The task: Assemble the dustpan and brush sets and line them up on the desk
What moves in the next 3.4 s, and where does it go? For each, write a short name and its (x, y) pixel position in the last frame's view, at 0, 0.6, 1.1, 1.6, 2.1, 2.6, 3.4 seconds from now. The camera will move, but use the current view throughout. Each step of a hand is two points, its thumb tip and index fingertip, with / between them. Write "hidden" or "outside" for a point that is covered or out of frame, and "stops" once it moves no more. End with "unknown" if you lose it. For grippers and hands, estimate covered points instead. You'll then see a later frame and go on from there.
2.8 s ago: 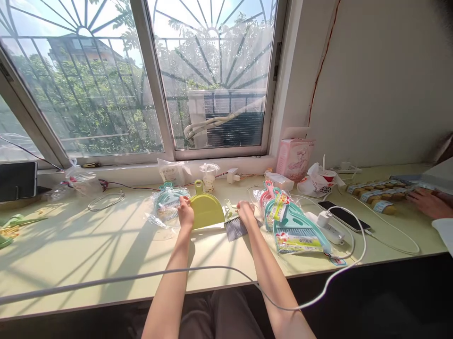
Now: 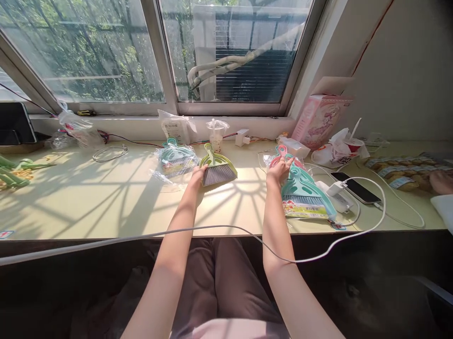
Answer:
green dustpan: (217, 169) (216, 161) (214, 157) (226, 158) (217, 169) (216, 169) (226, 150)
small green brush with grey bristles: (217, 169) (215, 162) (214, 157) (225, 156) (217, 169) (215, 167) (225, 150)
colorful label card: hidden (213, 171) (218, 163) (229, 164) (226, 175) (221, 173) (232, 159)
clear plastic bag: (173, 167) (173, 167) (173, 167) (175, 162) (175, 160) (202, 155) (226, 143)
left hand: (208, 166)/(209, 164) (215, 165)/(210, 161) (213, 163)/(208, 154) (187, 165)/(186, 159) (185, 159)/(187, 156) (213, 162)/(214, 159) (216, 156)/(217, 158)
right hand: (273, 160)/(281, 153) (218, 176)/(206, 176) (220, 163)/(225, 158) (227, 166)/(232, 162) (225, 175)/(226, 169) (218, 174)/(221, 167) (224, 164)/(230, 160)

